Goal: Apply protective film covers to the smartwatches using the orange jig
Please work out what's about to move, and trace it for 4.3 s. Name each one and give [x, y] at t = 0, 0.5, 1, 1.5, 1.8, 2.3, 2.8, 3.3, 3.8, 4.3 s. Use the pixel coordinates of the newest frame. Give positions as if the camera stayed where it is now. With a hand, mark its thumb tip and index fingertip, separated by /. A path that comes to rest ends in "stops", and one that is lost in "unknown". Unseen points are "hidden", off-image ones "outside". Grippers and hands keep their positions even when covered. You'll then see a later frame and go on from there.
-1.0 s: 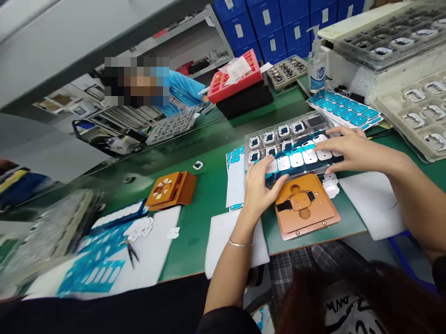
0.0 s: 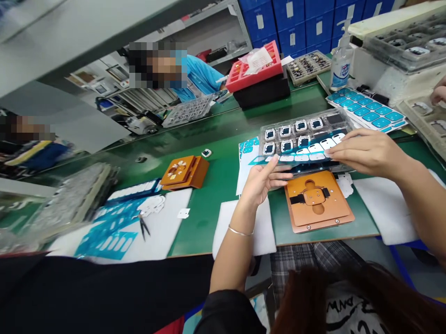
white smartwatch case: [316, 123] [316, 123] [316, 123] [316, 123] [316, 123] [316, 123] [316, 123] [316, 123] [318, 121] [324, 188]
black film cover with white backing: hidden [294, 161] [304, 170] [313, 182] [311, 196] [315, 195] [314, 198] [322, 194] [320, 195] [317, 198]
left hand: [282, 156]/[287, 167] [303, 175]/[301, 181] [302, 179]/[306, 182] [284, 166]/[275, 168] [282, 168]/[263, 172] [305, 187]/[300, 190] [307, 194]/[303, 196] [319, 215]/[320, 204] [315, 211]/[317, 206] [314, 209]/[315, 204]
right hand: [337, 156]/[329, 163] [308, 182]/[295, 168] [310, 174]/[301, 171] [320, 175]/[313, 172] [314, 190]/[310, 190] [314, 193]/[310, 192] [312, 190]/[310, 196] [342, 128]/[336, 129] [316, 122]/[319, 118] [317, 184]/[313, 189]

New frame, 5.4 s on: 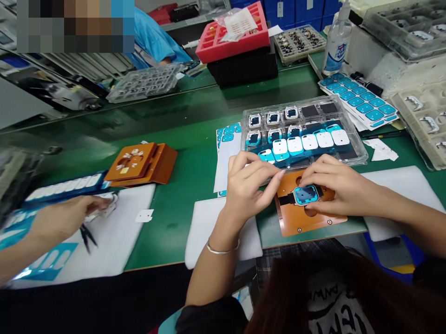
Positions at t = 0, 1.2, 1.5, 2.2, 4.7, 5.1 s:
white smartwatch case: [306, 194] [311, 209] [312, 215] [295, 194] [151, 142] [151, 142]
left hand: [280, 172]/[280, 176] [253, 157]/[256, 169] [253, 158]/[256, 169] [307, 210]/[292, 171] [217, 160]/[210, 154] [218, 145]/[222, 147]
right hand: [305, 207]/[299, 191] [265, 214]/[247, 181] [290, 202]/[282, 180] [302, 183]/[295, 176] unknown

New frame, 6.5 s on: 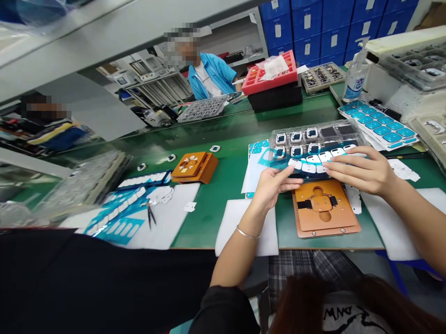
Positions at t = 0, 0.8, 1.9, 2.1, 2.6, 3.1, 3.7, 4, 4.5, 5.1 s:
white smartwatch case: [312, 134] [312, 134] [312, 134] [312, 134] [312, 134] [315, 134] [325, 202] [327, 197] [316, 199] [317, 199]
black film cover with white backing: hidden [308, 169] [319, 201] [318, 203] [328, 202] [327, 202] [316, 202] [316, 202] hidden hidden
left hand: [295, 163]/[293, 171] [308, 179]/[310, 186] [295, 169]/[264, 143] [294, 170]/[276, 154] [327, 219]/[324, 209] [328, 227]/[320, 214] [305, 178]/[301, 182] [301, 174]/[297, 179] stops
right hand: [337, 171]/[325, 176] [311, 184]/[303, 170] [323, 197]/[319, 197] [322, 198]/[320, 198] [329, 156]/[327, 159] [317, 141]/[315, 138] [326, 193]/[314, 195] [332, 205]/[331, 193] [320, 210]/[313, 196] [320, 210]/[321, 200]

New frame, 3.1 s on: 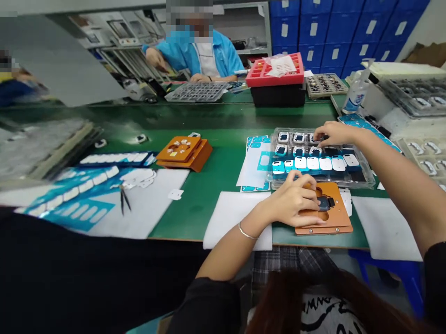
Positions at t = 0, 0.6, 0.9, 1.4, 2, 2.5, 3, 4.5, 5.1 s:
white smartwatch case: [316, 138] [324, 201] [325, 197] [316, 196] [317, 196] [323, 183] [324, 182] [326, 177] [328, 178]
black film cover with white backing: [324, 202] [315, 201] [315, 201] hidden hidden hidden hidden hidden hidden
left hand: [324, 224]/[316, 212] [308, 177]/[302, 181] [304, 173]/[298, 178] [303, 173]/[297, 179] [304, 176]/[299, 179] [327, 211]/[325, 186] [328, 216]/[328, 186] [324, 206]/[329, 177] [329, 206]/[333, 183]
right hand: [316, 145]/[314, 142] [326, 193]/[314, 194] [329, 205]/[329, 193] [319, 208]/[314, 195] [318, 208]/[320, 199] [325, 205]/[323, 190] [325, 207]/[323, 196] [332, 187]/[326, 177] [325, 190]/[324, 184]

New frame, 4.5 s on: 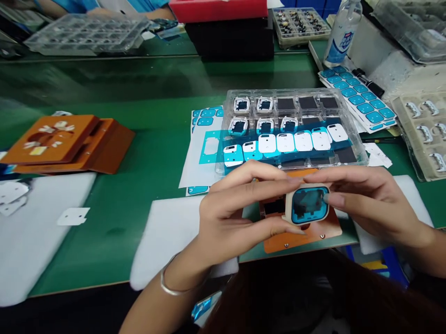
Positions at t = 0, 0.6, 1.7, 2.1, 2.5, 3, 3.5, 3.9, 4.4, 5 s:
white smartwatch case: [309, 205] [312, 207] [315, 209] [317, 210] [317, 204] [319, 212] [321, 217] [322, 218] [322, 216] [320, 213]
left hand: [307, 234]/[315, 186] [315, 233]/[323, 197] [315, 233]/[330, 208] [316, 238]/[335, 215] [316, 231]/[320, 187] [319, 246]/[321, 192] [323, 254]/[326, 203] [321, 250]/[324, 204] [323, 252]/[332, 202] [319, 247]/[324, 190]
right hand: [321, 197]/[309, 181] [308, 202]/[306, 191] [306, 212]/[308, 200] [304, 211]/[314, 204] [311, 196]/[309, 190] [310, 198]/[316, 197] [308, 210]/[326, 205] [309, 210]/[324, 205] [309, 203]/[325, 205] [316, 192]/[318, 201]

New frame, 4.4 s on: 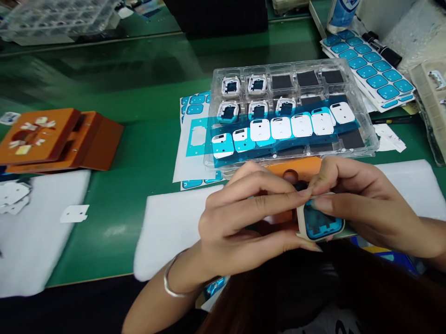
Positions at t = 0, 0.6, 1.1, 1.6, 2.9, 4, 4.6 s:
white smartwatch case: [321, 217] [318, 215] [320, 216] [320, 218] [315, 196] [307, 199] [311, 206]
left hand: [321, 257]/[333, 203] [316, 259]/[323, 187] [321, 261]/[324, 194] [323, 262]/[329, 205] [309, 229]/[311, 181] [300, 235]/[289, 175] [305, 244]/[299, 190]
right hand: [305, 202]/[325, 203] [314, 188]/[317, 198] [310, 198]/[319, 198] [306, 204]/[318, 205] [311, 202]/[304, 184] [324, 226]/[317, 191] [325, 230]/[318, 200]

